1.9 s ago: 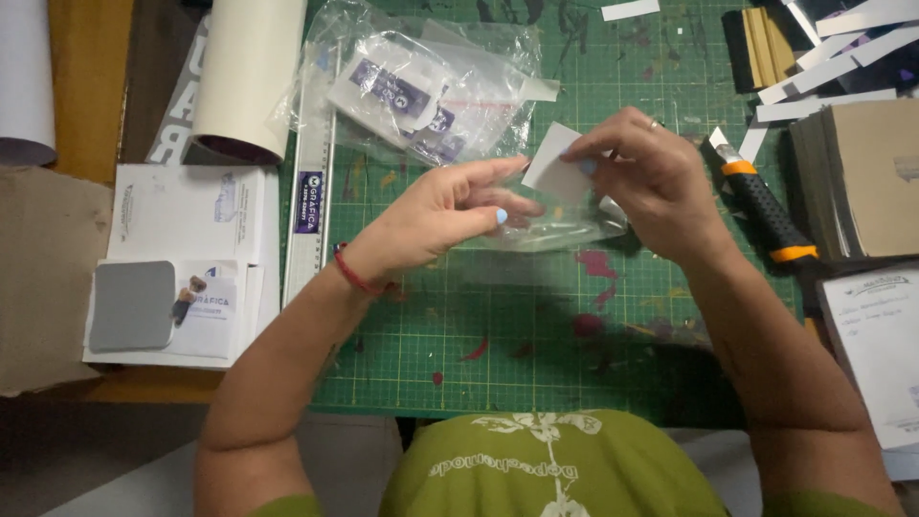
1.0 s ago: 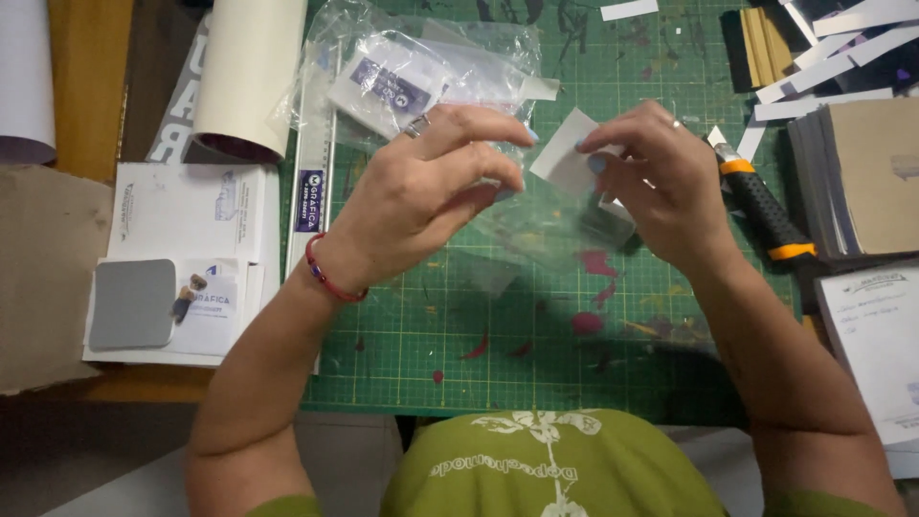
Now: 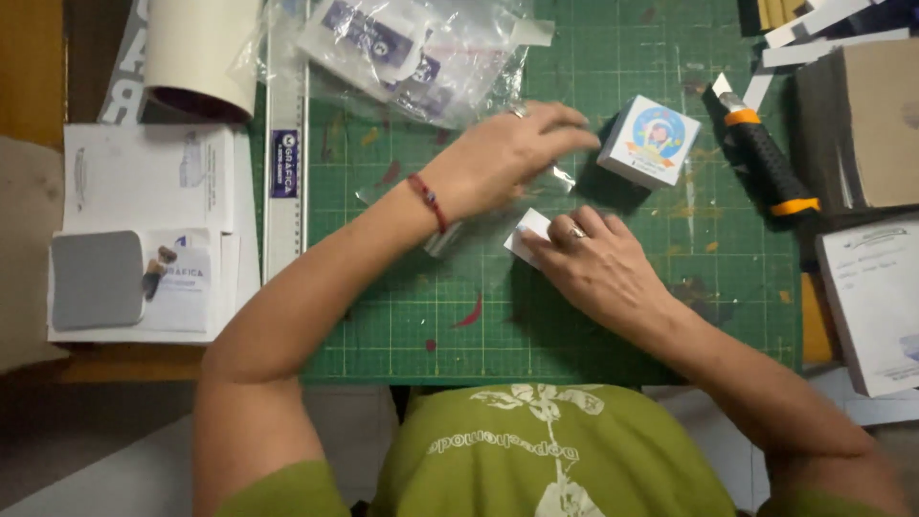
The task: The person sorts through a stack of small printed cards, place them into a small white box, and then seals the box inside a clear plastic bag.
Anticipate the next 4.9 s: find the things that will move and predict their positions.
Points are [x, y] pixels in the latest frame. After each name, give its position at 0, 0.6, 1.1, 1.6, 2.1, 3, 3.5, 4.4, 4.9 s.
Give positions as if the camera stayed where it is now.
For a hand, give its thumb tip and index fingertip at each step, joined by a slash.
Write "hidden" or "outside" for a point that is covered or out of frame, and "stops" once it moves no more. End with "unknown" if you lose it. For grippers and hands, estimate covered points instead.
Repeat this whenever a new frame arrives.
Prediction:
small clear plastic bag: [481, 223] [449, 183] [455, 178] [459, 181] [424, 222] [444, 200] [434, 207] [455, 233] [469, 230]
left hand: [522, 181]/[585, 147] [512, 257]/[499, 202] [513, 234]/[508, 222] [526, 244]/[516, 241] [547, 254]/[533, 247] [575, 268]/[564, 258] [583, 291]/[576, 237] [586, 331]/[617, 294] [594, 333]/[629, 302]
right hand: [534, 260]/[528, 243] [544, 253]/[516, 212] [512, 273]/[507, 246] [507, 267]/[500, 239] [501, 268]/[495, 246] [511, 262]/[502, 246] [497, 259]/[480, 219] [466, 274]/[426, 243] [445, 261]/[417, 229]

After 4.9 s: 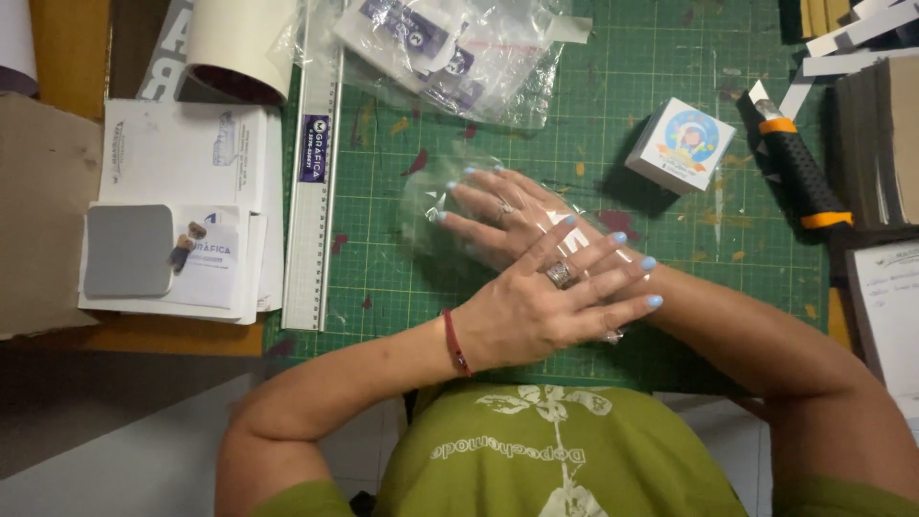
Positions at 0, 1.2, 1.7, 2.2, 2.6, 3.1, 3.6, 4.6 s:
small clear plastic bag: [495, 223] [505, 210] [513, 213] [513, 246] [513, 243] [524, 238] stops
stack of small printed cards: [682, 146] [682, 146] [682, 146] [682, 146] [682, 146] [682, 146] [676, 147] [675, 166]
left hand: [617, 333]/[656, 303] [489, 186]/[491, 179] [517, 197]/[522, 162] [567, 240]/[602, 219] [558, 198]/[581, 188] [545, 170]/[563, 181] [548, 175]/[571, 177] [557, 186]/[572, 181]
right hand: [467, 253]/[442, 219] [544, 227]/[505, 222] [554, 260]/[557, 171] [547, 253]/[542, 194] [554, 251]/[570, 162] [708, 147]/[721, 81] [683, 160]/[688, 124] [696, 193]/[708, 159]

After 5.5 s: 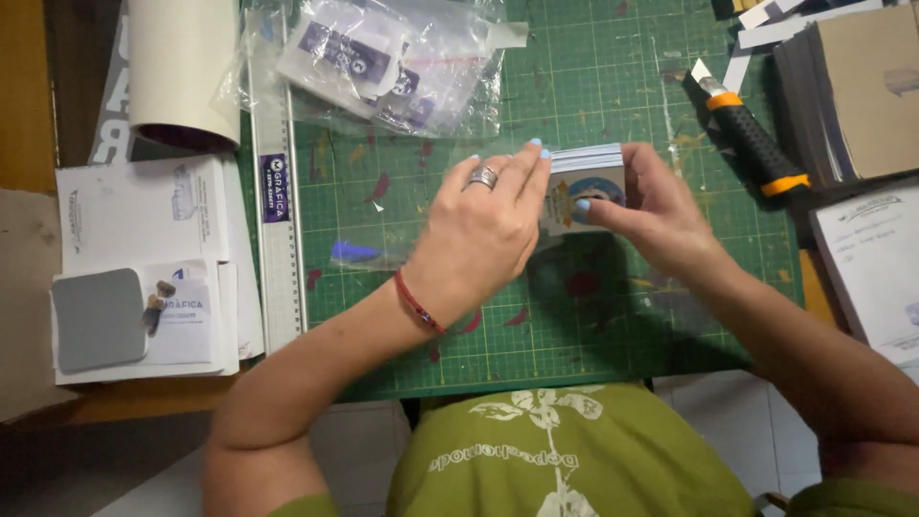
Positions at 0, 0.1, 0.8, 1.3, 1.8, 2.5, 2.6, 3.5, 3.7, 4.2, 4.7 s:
small clear plastic bag: [402, 223] [408, 216] [477, 170] [504, 124] [614, 143] [516, 174] [513, 163] [495, 211] [495, 202] [437, 155] [484, 107]
stack of small printed cards: [584, 187] [585, 187] [564, 176] [578, 165] [593, 182] [542, 146] [543, 134] [531, 173] [529, 179] [509, 150] [489, 119]
purple and white label sticker: hidden hidden hidden hidden hidden hidden hidden [596, 89] [599, 99] [641, 94] hidden
left hand: [530, 210]/[545, 160] [538, 211]/[554, 163] [619, 291]/[625, 200] [614, 257]/[653, 233] [557, 207]/[591, 119] [574, 157]/[566, 13] [530, 153]/[523, 81] [569, 112]/[570, 86] [560, 111]/[562, 145] [611, 106]/[624, 97] [712, 149]/[728, 144]
right hand: [583, 213]/[594, 170] [578, 213]/[589, 170] [574, 207]/[560, 184] [602, 211]/[597, 152] [581, 205]/[610, 138] [560, 187]/[546, 134] [569, 183]/[545, 113] [551, 195]/[531, 153] [540, 199]/[538, 162] [518, 199]/[507, 157] [535, 186]/[498, 160]

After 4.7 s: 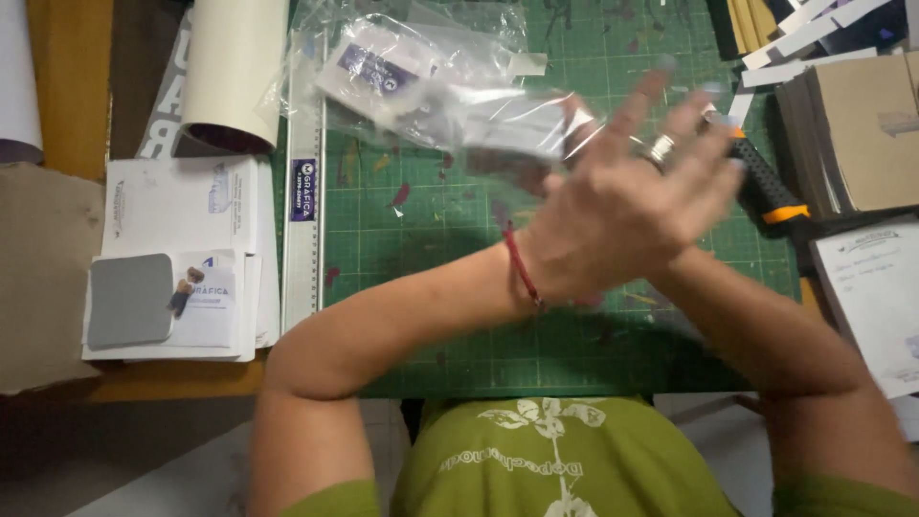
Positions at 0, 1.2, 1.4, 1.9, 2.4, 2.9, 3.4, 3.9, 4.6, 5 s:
small clear plastic bag: [510, 126] [619, 96] [617, 95] [611, 90] [584, 79] [605, 68] [619, 58] [594, 52] [576, 76] [617, 86]
stack of small printed cards: [514, 136] [610, 86] [604, 86] [616, 85] [583, 78] [606, 60] [632, 50] [590, 39] [578, 62] [596, 51]
left hand: [717, 172]/[732, 167] [641, 219]/[682, 186] [647, 225]/[690, 197] [559, 131]/[478, 36] [565, 106]/[495, 9] [573, 131]/[533, 52] [564, 151]/[563, 142] [640, 166]/[662, 130] [690, 137]/[713, 141] [609, 78]/outside
right hand: [553, 201]/[519, 176] [631, 145]/[612, 105] [601, 138]/[604, 108] [609, 112]/[586, 62] [579, 119]/[564, 96] [589, 105]/[600, 105] [628, 78]/[611, 83] [602, 100]/[602, 88] [479, 90]/[497, 59] [591, 102]/[600, 61]

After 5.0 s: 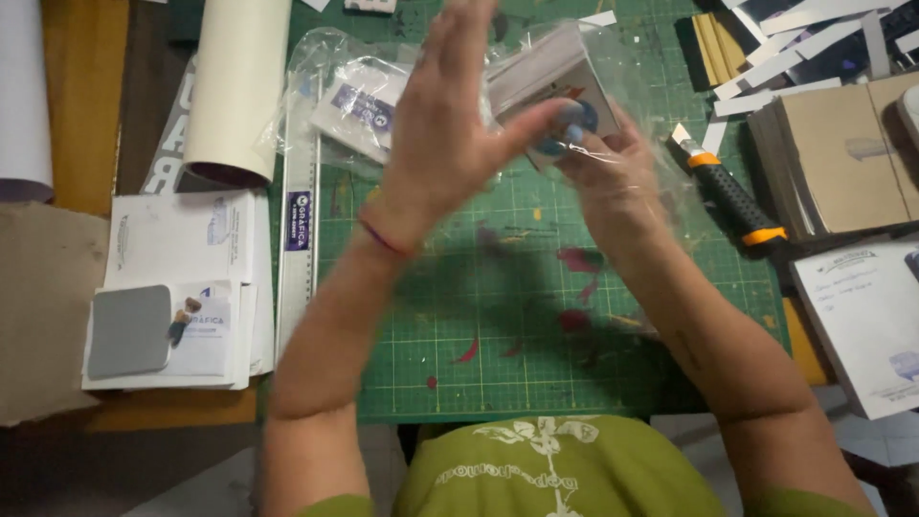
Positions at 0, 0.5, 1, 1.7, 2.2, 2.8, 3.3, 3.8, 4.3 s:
small clear plastic bag: [589, 122] [555, 154] [487, 150] [530, 158] [537, 158] [543, 197] [534, 180] stops
stack of small printed cards: [553, 98] [512, 162] [477, 181] [519, 215] [521, 208] stops
purple and white label sticker: hidden hidden hidden [553, 68] [573, 90] [510, 196] [542, 149] [546, 110] [543, 114]
left hand: [580, 116]/[521, 3] [508, 159]/[500, 133] [461, 181]/[450, 154] [503, 220]/[493, 168] [510, 206]/[479, 180] [513, 189]/[510, 161] [495, 150]/[497, 135] [523, 157]/[534, 142] [521, 165]/[545, 140]
right hand: [563, 138]/[574, 99] [561, 154]/[548, 136] [551, 140]/[531, 125] [570, 170]/[555, 163] [591, 181]/[581, 155] [573, 173]/[571, 147] [615, 134]/[603, 140] [637, 115]/[651, 96] [575, 127]/[570, 118]

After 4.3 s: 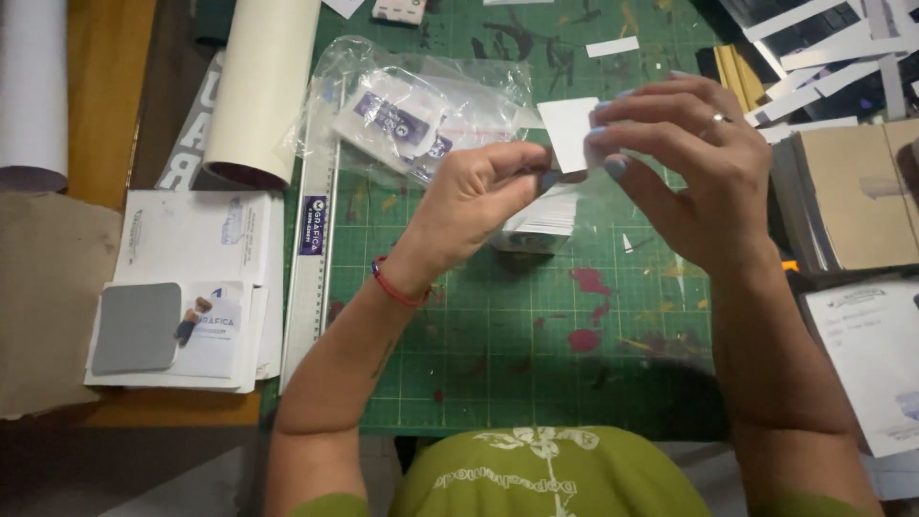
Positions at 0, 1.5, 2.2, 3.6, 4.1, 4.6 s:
small clear plastic bag: [560, 198] [579, 191] [564, 181] [551, 190] stops
purple and white label sticker: [572, 136] [592, 141] hidden [557, 199] [554, 194] [552, 182]
white sticker backing paper: [572, 129] [601, 125] [635, 121] stops
left hand: [545, 185]/[571, 162] [545, 175]/[564, 139] [540, 167]/[552, 106] [473, 163]/[493, 188] [465, 171]/[485, 189] [471, 172]/[496, 182]
right hand: [603, 152]/[599, 143] [665, 114]/[655, 98] [659, 172]/[631, 138] [643, 188]/[610, 190] [638, 184]/[598, 193] [645, 189]/[603, 180]

